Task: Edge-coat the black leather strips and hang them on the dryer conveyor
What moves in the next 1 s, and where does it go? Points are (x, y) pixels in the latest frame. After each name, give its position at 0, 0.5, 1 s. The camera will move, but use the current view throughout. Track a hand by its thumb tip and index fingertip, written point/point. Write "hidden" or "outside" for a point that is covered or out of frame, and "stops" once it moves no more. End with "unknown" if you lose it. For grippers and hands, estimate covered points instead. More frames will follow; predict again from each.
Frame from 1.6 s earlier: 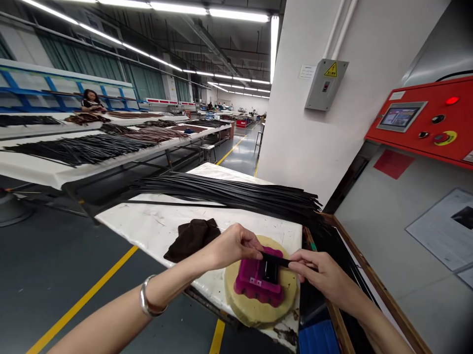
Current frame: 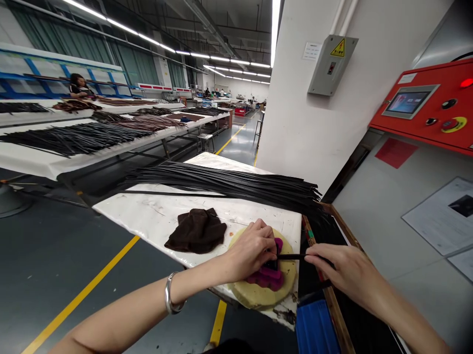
left hand: (278, 256)/(275, 260) (285, 262)/(283, 261) (270, 226)/(270, 232)
right hand: (309, 257)/(306, 261) (302, 243)/(306, 248) (306, 253)/(294, 247)

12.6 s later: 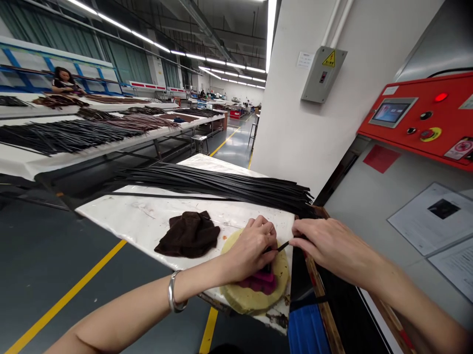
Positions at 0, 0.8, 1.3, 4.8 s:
black leather strip: (288, 243) (293, 266) (291, 269) hidden
left hand: (278, 254)/(273, 255) (221, 248)/(229, 236) (217, 251)/(226, 237) unknown
right hand: (293, 240)/(300, 246) (280, 260)/(275, 263) (277, 263)/(271, 267) unknown

